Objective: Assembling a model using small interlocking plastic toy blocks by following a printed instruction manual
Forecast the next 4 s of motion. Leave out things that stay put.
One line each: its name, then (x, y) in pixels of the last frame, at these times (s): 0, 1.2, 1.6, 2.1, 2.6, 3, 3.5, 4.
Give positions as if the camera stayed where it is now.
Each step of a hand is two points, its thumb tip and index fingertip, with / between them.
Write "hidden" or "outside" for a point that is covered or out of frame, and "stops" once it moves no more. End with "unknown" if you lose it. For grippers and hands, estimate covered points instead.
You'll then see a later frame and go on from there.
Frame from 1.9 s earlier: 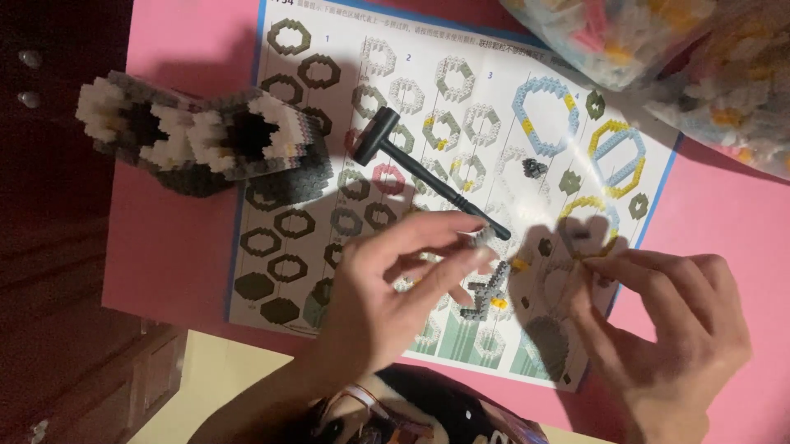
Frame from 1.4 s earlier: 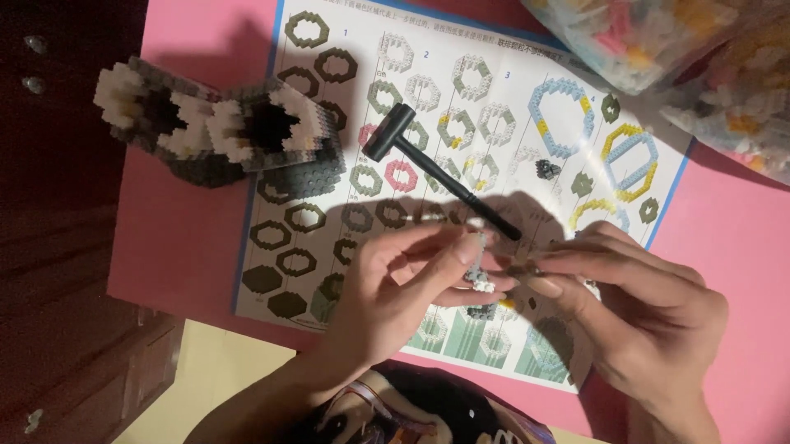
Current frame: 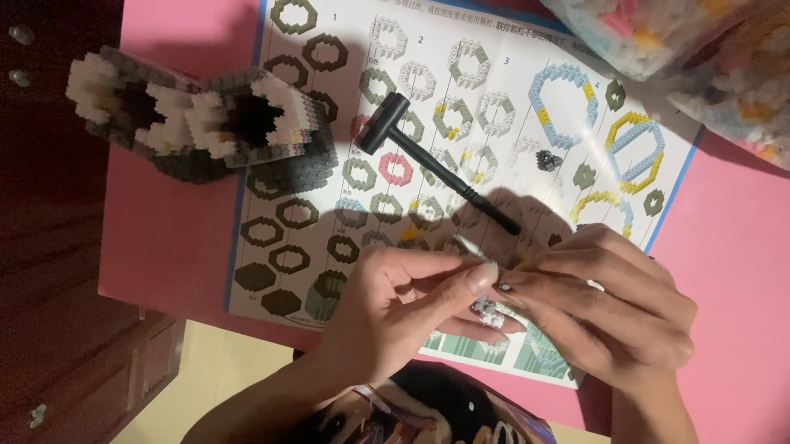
gray and white block assembly: (484, 294) (499, 312) (505, 316) (508, 322) (508, 322) (502, 309) (492, 308) (493, 314)
small gray brick: (504, 286) (518, 301) (525, 307) (527, 316) (528, 317) (518, 307) hidden hidden
left hand: (476, 275)/(502, 279) (490, 317)/(513, 306) (492, 330)/(518, 309) (492, 337)/(516, 308) (492, 339)/(517, 311) (487, 329)/(504, 308) (457, 336)/(483, 300) (463, 331)/(491, 294)
right hand: (506, 284)/(521, 265) (524, 297)/(537, 278) (531, 308)/(539, 289) (530, 319)/(541, 299) (531, 316)/(541, 301) (520, 307)/(536, 287) (499, 308)/(509, 287) (498, 331)/(506, 292)

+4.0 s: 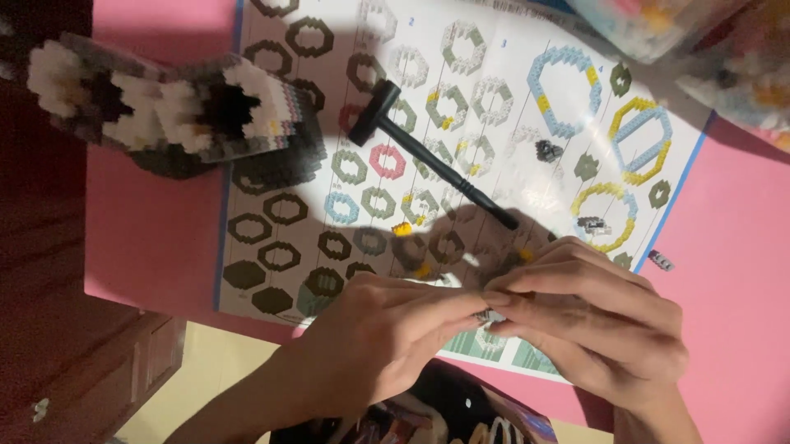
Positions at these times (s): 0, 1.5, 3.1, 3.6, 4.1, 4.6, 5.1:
gray and white block assembly: (489, 317) (480, 276) hidden (493, 251) (481, 283) (481, 291) (512, 255)
left hand: (458, 334)/(487, 295) (461, 295)/(449, 204) (462, 231)/(462, 212) (473, 278)/(470, 225) (497, 264)/(507, 260) (472, 296)/(497, 250) (486, 245)/(509, 244)
right hand: (494, 335)/(503, 295) (506, 271)/(508, 263) unknown

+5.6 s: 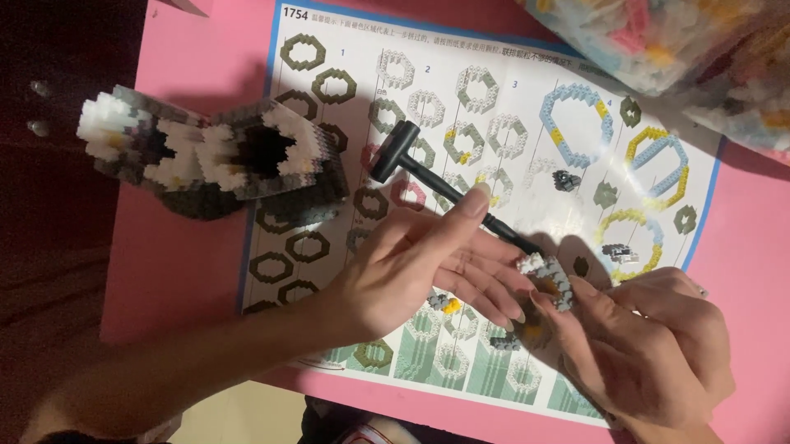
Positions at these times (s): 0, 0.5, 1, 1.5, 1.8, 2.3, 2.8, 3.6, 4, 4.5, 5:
gray and white block assembly: (551, 277) (552, 279) (533, 289) (534, 296) (508, 323) (490, 222) (494, 238) (507, 247) (497, 249) (484, 255) (493, 273)
small white block piece: (623, 258) (623, 258) (623, 258) (623, 258) (623, 258) (624, 261) (625, 264) (643, 301) (595, 262) (536, 280) (533, 278)
small dark gray brick: (615, 250) (615, 250) (615, 250) (615, 250) (615, 250) (618, 255) (621, 260) (639, 299) (586, 263) hidden hidden
left hand: (472, 191)/(516, 260) (478, 198)/(513, 262) (513, 294)/(523, 276) (497, 278)/(521, 269) (519, 339)/(524, 324) (484, 238)/(497, 207) (489, 233)/(508, 209) (505, 259)/(514, 233) (504, 270)/(527, 230) (526, 294)/(523, 274) (519, 299)/(512, 290)
right hand: (545, 302)/(591, 297) (548, 305)/(589, 295) (530, 322)/(564, 301) (529, 329)/(552, 303) (515, 348)/(548, 332) (714, 289)/(689, 280) (635, 281)/(647, 259) (631, 318)/(656, 306) (599, 280)/(598, 266) (555, 297)/(541, 269) (545, 295)/(540, 279)

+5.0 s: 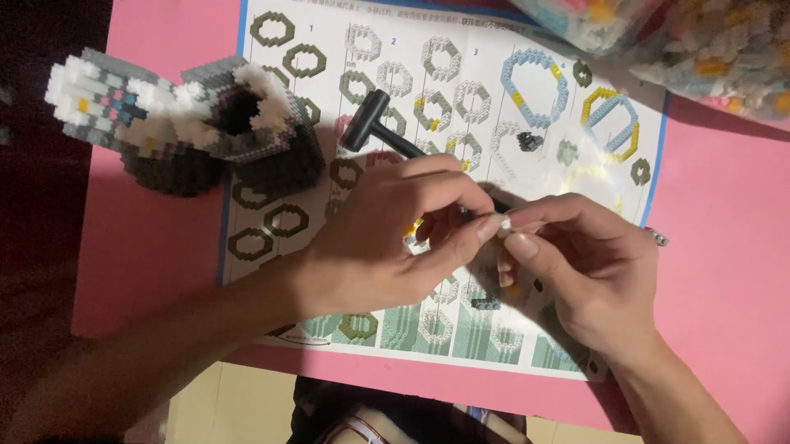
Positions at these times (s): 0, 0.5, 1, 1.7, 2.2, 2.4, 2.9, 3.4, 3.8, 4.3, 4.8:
gray and white block assembly: (464, 211) hidden hidden (469, 186) (466, 170) (471, 178) (476, 185) (490, 200) (490, 202) (483, 200) (478, 202)
small white block piece: (505, 224) (513, 247) (627, 194) (574, 203) (543, 209) (545, 207) (538, 207) (527, 219) (519, 220) (520, 216) (514, 213)
left hand: (489, 232)/(484, 226) (502, 255)/(488, 243) (488, 203)/(470, 224) (473, 173)/(492, 177) (479, 178)/(496, 159) (484, 199)/(500, 176) (489, 195)/(497, 196) (488, 217)/(508, 209) (480, 221)/(500, 208) (485, 218)/(498, 218) (483, 221)/(498, 218)
right hand: (517, 239)/(511, 225) (518, 257)/(504, 249) (626, 198)/(615, 207) (577, 199)/(558, 188) (544, 222)/(535, 196) (550, 216)/(543, 185) (546, 217)/(532, 196) (540, 223)/(523, 220) (535, 222)/(515, 229) (537, 219)/(525, 236) (535, 218)/(516, 228)

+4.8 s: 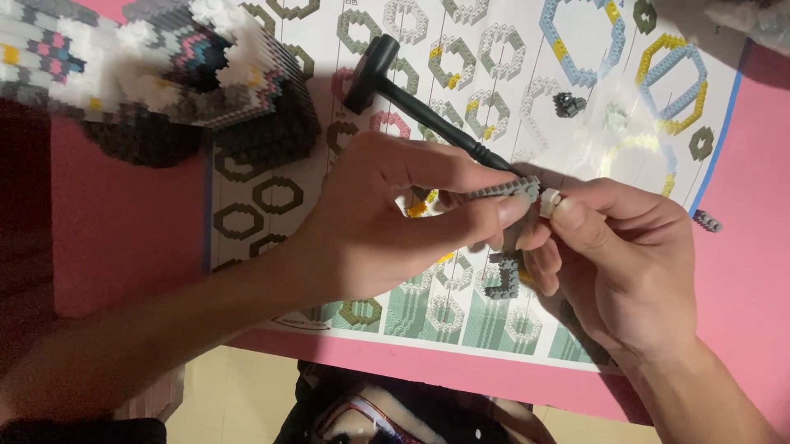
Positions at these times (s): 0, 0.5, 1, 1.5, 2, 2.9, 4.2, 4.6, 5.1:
gray and white block assembly: (506, 189) (504, 192) (505, 193) (506, 193) (505, 196) (502, 205) (539, 207) (541, 216) (545, 201)
small white block piece: (549, 202) (542, 205) (541, 206) (544, 208) (540, 209) (528, 217) hidden hidden hidden
left hand: (512, 215)/(530, 210) (504, 213)/(519, 219) (501, 213)/(516, 227) (503, 212)/(513, 236) (502, 214)/(515, 231) (502, 227)/(519, 229) (512, 206)/(501, 224) (525, 217)/(501, 235) (510, 190)/(517, 192)
right hand: (570, 205)/(547, 216) (563, 208)/(541, 219) (558, 210)/(537, 222) (560, 211)/(538, 222) (555, 211)/(533, 219) (537, 218)/(526, 222) (550, 218)/(541, 204) (546, 228)/(537, 216) (562, 237)/(561, 215)

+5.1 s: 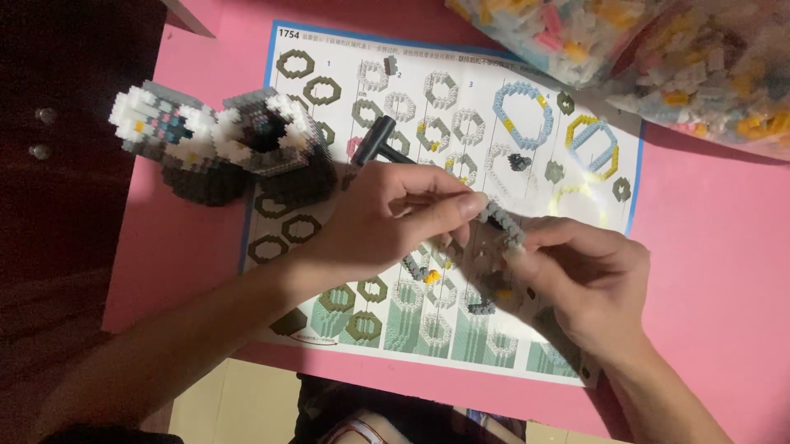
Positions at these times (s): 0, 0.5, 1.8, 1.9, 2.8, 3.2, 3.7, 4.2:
gray and white block assembly: (501, 222) (491, 270) (460, 255) (459, 255) (440, 259) (445, 254) stops
dark gray U-shaped block piece: (481, 301) (481, 301) (481, 301) (481, 301) (481, 301) (481, 301) (481, 301) (521, 318)
left hand: (475, 212)/(483, 217) (481, 253)/(482, 245) (433, 295)/(402, 218) (430, 295)/(392, 219) (409, 291)/(406, 226) (415, 302)/(401, 216) (420, 314)/(405, 271) (468, 307)/(436, 268)
right hand: (519, 251)/(518, 237) (469, 303)/(496, 224) (457, 290)/(467, 226) (454, 290)/(458, 226) (442, 292)/(436, 230) (478, 311)/(488, 220) (495, 330)/(512, 273) (510, 342)/(504, 330)

